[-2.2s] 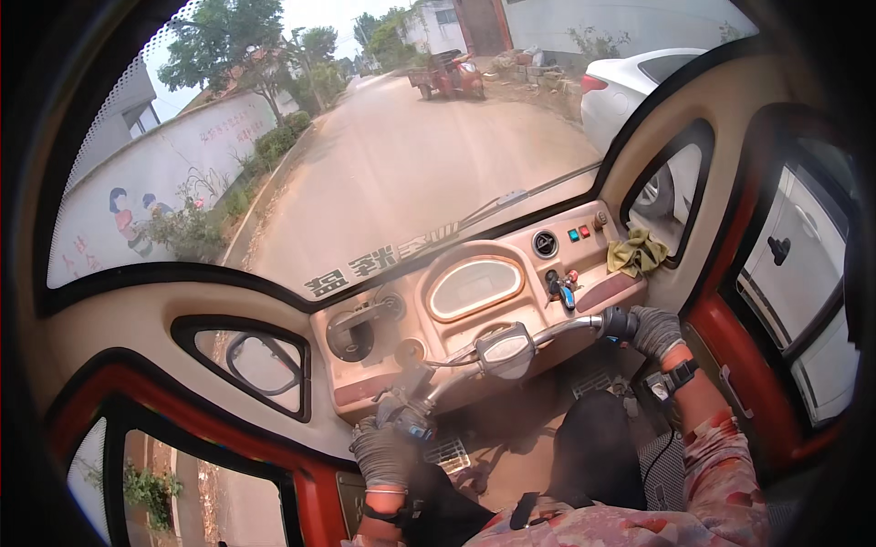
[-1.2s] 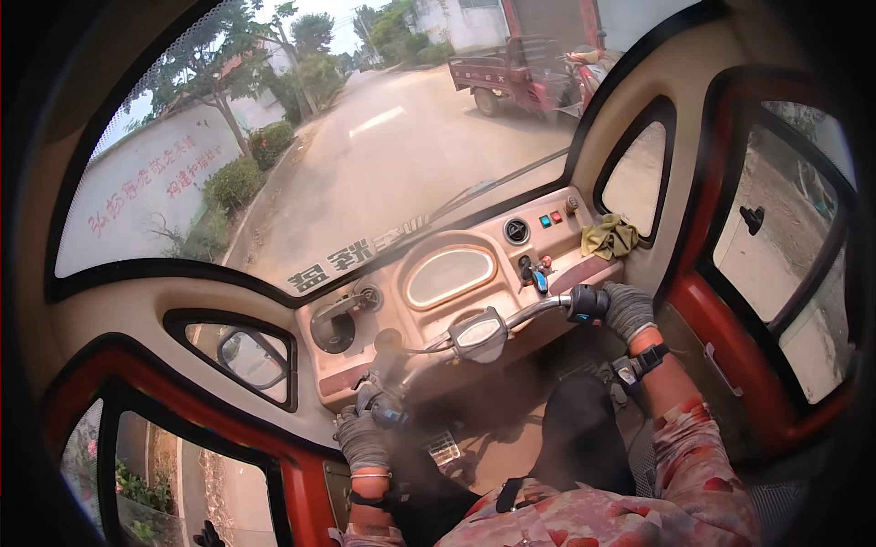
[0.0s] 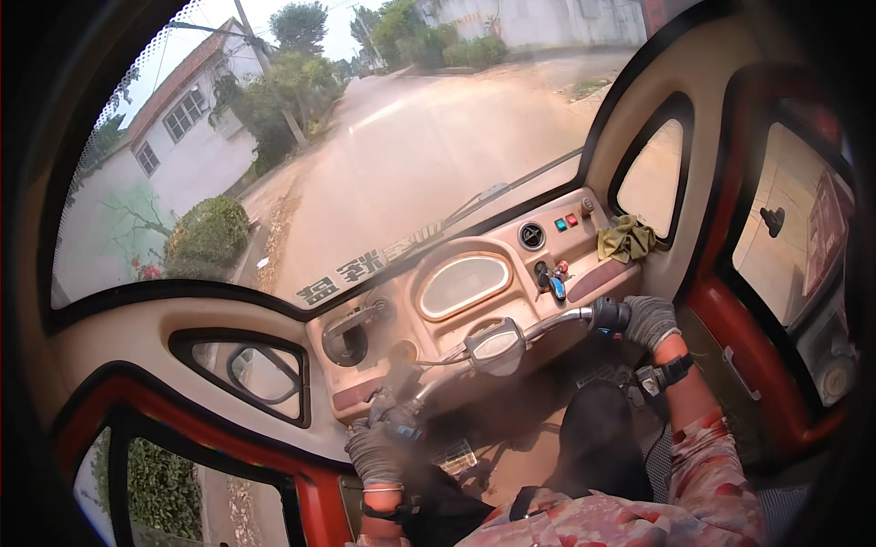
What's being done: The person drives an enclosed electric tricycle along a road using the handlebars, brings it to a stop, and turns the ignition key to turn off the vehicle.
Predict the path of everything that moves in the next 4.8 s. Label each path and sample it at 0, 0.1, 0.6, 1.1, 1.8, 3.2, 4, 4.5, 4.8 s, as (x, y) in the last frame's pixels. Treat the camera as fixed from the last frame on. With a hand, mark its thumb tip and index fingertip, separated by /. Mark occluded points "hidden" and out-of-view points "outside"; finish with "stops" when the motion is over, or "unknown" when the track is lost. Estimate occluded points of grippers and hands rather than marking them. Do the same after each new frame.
left hand: (403, 434)/(386, 426) (404, 434)/(387, 427) (415, 407)/(401, 395) (399, 413)/(385, 397) (395, 434)/(387, 423) (405, 435)/(386, 419) (399, 424)/(378, 410) (396, 421)/(376, 411) (392, 419)/(376, 411)
right hand: (615, 336)/(627, 312) (616, 336)/(628, 313) (604, 337)/(614, 321) (600, 337)/(611, 320) (619, 335)/(630, 311) (615, 339)/(625, 318) (613, 342)/(624, 322) stops

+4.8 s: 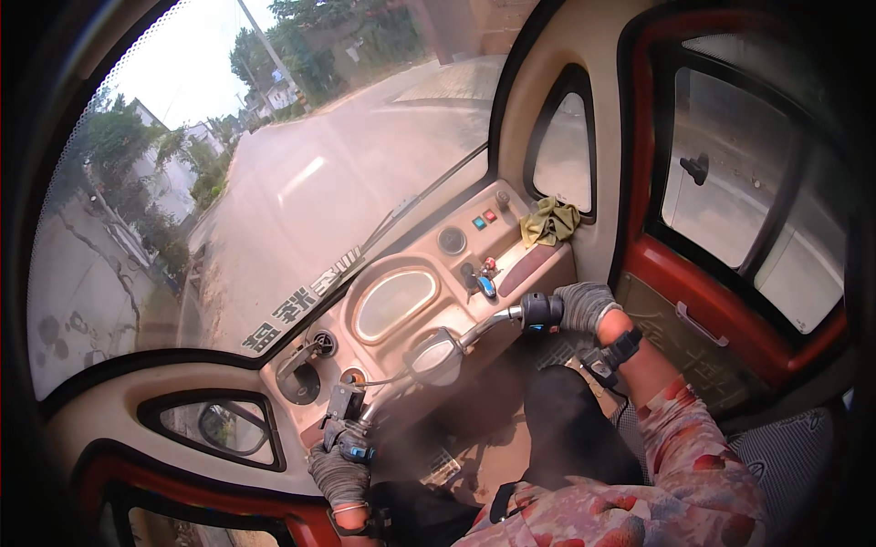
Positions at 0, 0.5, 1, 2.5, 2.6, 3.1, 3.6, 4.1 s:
left hand: (357, 449)/(341, 444) (356, 452)/(342, 444) (354, 440)/(325, 427) (342, 435)/(322, 426) (342, 431)/(320, 420) (354, 434)/(330, 423) (352, 437)/(333, 426) (356, 453)/(343, 435)
right hand: (551, 332)/(561, 308) (551, 335)/(561, 312) (550, 345)/(563, 322) (553, 348)/(571, 328) (552, 348)/(570, 326) (555, 355)/(572, 326) (549, 343)/(565, 312) (554, 330)/(569, 303)

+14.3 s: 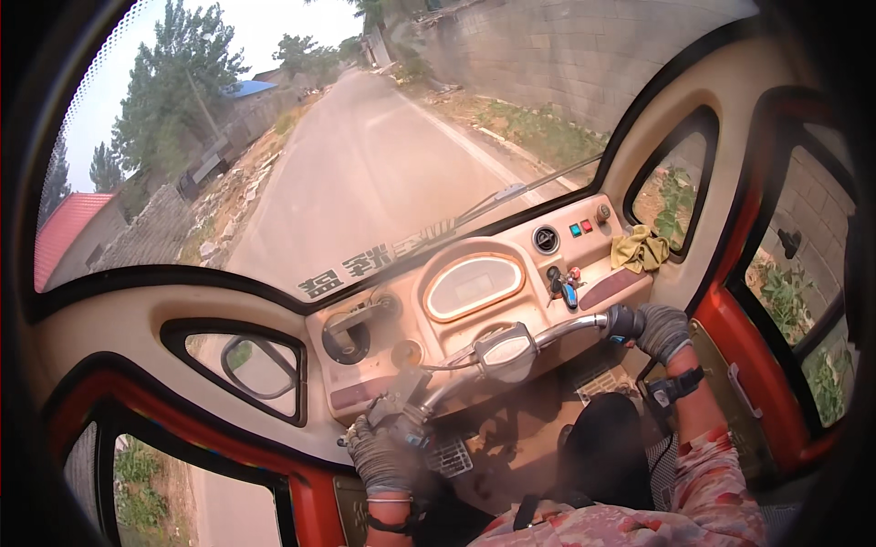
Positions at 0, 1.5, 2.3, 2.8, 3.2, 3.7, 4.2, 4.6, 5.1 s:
left hand: (410, 436)/(384, 418) (402, 436)/(385, 418) (400, 433)/(380, 418) (398, 428)/(378, 415) (404, 435)/(381, 421) (405, 433)/(382, 419) (401, 431)/(381, 417) (400, 430)/(384, 419) (395, 426)/(378, 409)

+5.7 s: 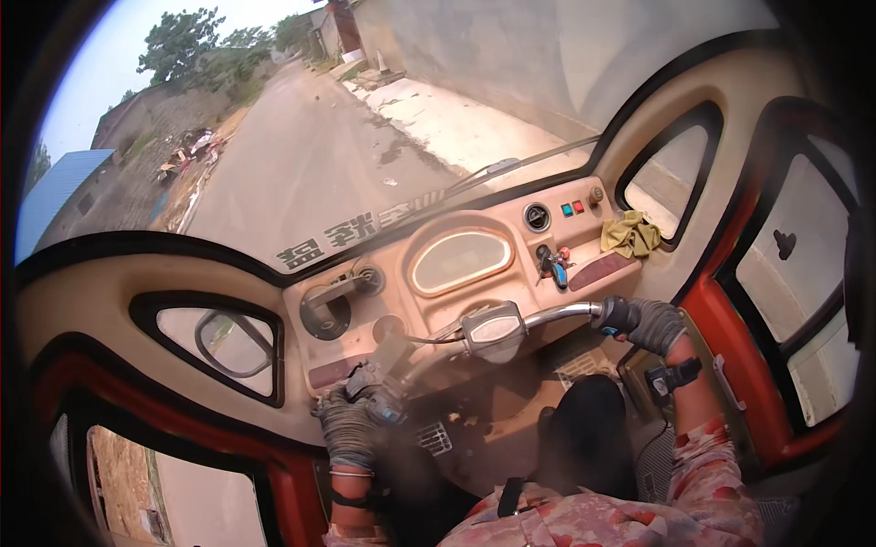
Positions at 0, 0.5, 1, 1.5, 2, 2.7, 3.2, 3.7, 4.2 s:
left hand: (380, 411)/(365, 393) (387, 410)/(365, 395) (395, 414)/(367, 397) (395, 419)/(374, 406) (398, 420)/(372, 403) (391, 413)/(368, 400) (386, 414)/(369, 396) (398, 414)/(369, 394) (390, 409)/(367, 391)
right hand: (617, 341)/(629, 317) (618, 333)/(627, 309) stops

